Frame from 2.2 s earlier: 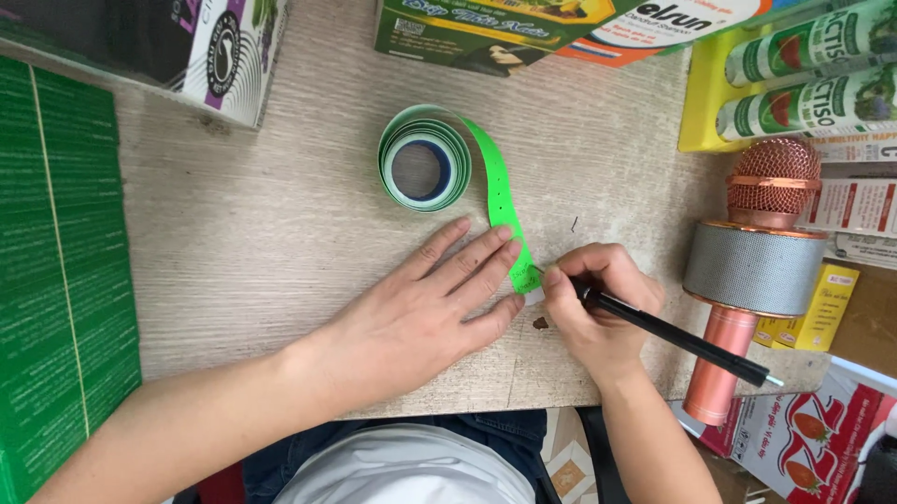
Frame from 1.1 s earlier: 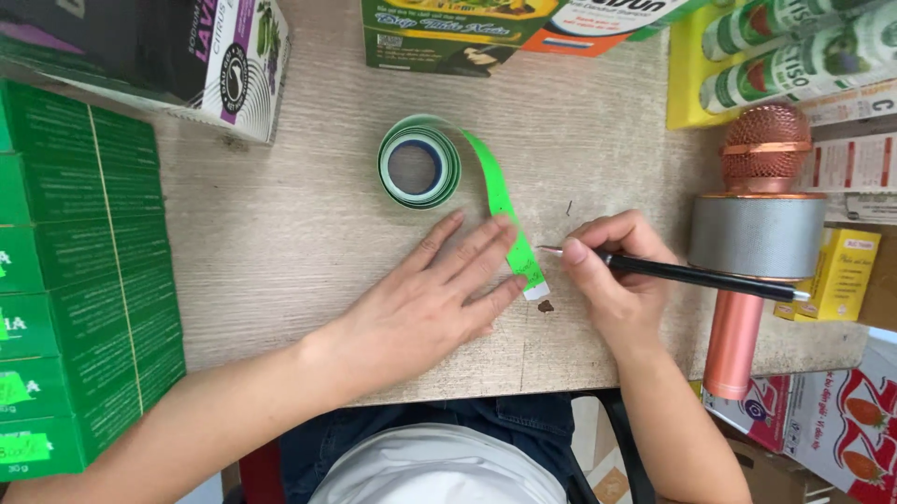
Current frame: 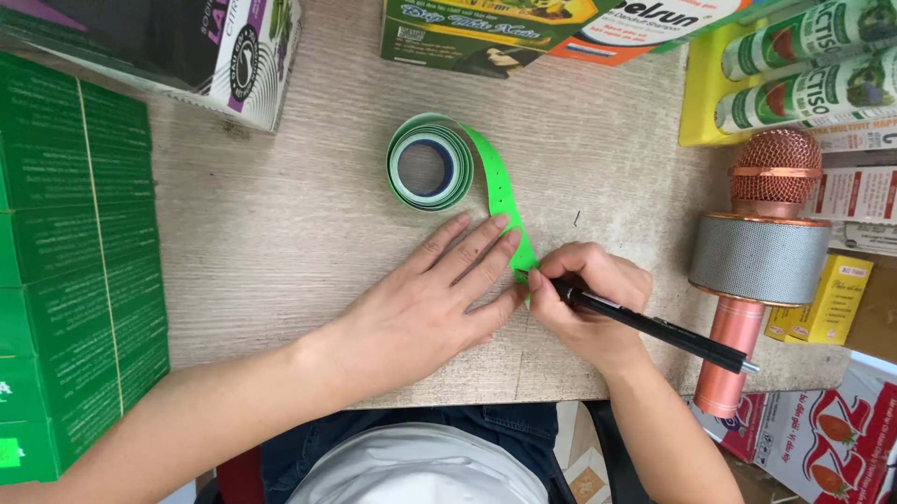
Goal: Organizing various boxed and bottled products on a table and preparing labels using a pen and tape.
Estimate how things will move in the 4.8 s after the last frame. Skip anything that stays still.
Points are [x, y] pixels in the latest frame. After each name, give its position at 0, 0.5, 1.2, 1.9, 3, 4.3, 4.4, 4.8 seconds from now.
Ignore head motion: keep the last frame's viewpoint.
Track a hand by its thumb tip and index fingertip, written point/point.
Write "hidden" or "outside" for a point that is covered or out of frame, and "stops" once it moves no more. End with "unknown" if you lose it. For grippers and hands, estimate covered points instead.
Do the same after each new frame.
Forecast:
black pen: [642, 323] [649, 317] [649, 315] [659, 318] [665, 320] [636, 312] [634, 313] [621, 315]
roll of green label tape: [437, 165] [437, 165] [437, 163] [440, 162] [441, 161] [446, 200] [452, 204] [450, 208]
small green price label: [526, 273] [526, 273] [526, 273] [526, 273] [526, 273] [534, 312] [536, 313] [535, 303]
left hand: [485, 330]/[509, 287] [484, 335]/[513, 287] [482, 337]/[515, 285] [483, 336]/[519, 284] [483, 337]/[518, 284] [497, 317]/[537, 295] [502, 311]/[518, 295] [516, 350]/[505, 314]
right hand: [533, 272]/[552, 273] [535, 266]/[555, 270] [539, 268]/[556, 271] [547, 262]/[563, 266] [553, 256]/[570, 263] [597, 245]/[591, 247] [598, 246]/[588, 248] [580, 256]/[574, 255]

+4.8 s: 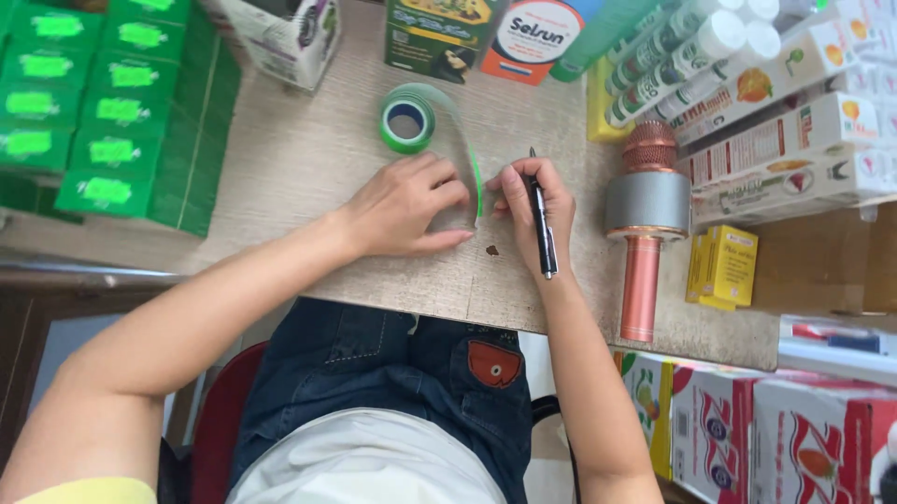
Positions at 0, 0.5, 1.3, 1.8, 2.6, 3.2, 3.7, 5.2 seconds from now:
black pen: [541, 217] [551, 223] [508, 221] [490, 229] [872, 225] [885, 210] outside [536, 163]
roll of green label tape: [416, 120] [422, 115] [412, 102] [415, 100] [412, 107] [407, 105] [408, 106] [399, 97]
small green price label: [479, 209] [494, 179] [487, 155] [487, 156] [695, 137] [874, 120] stops
left hand: [467, 237]/[456, 204] [480, 198]/[477, 186] [473, 170]/[478, 158] [472, 175]/[481, 162] [474, 184]/[479, 174] [471, 180]/[475, 172] [470, 181]/[475, 171] [461, 146]/[462, 138]
right hand: [506, 170]/[504, 177] [522, 171]/[518, 174] [494, 176]/[506, 150] [490, 194]/[497, 163] outside outside outside [488, 123]/[498, 106]

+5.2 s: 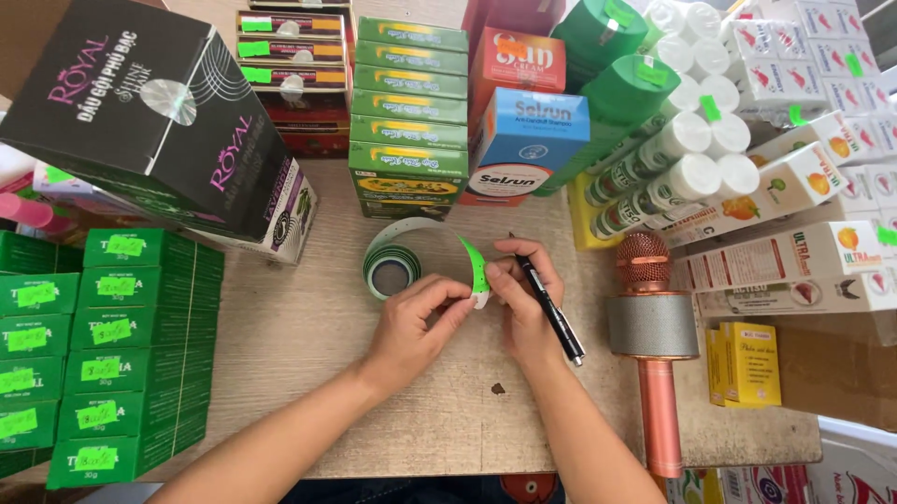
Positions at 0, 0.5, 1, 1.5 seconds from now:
black pen: [548, 304] [552, 299] [543, 306] [517, 317]
roll of green label tape: [401, 265] [401, 264] [390, 258] [381, 260]
left hand: [469, 306]/[470, 296] [471, 302]/[472, 289] [456, 289]/[459, 281] [448, 288]/[453, 278]
right hand: [492, 270]/[499, 249] [496, 264]/[498, 245] [500, 254]/[501, 259] [478, 266]/[485, 260]

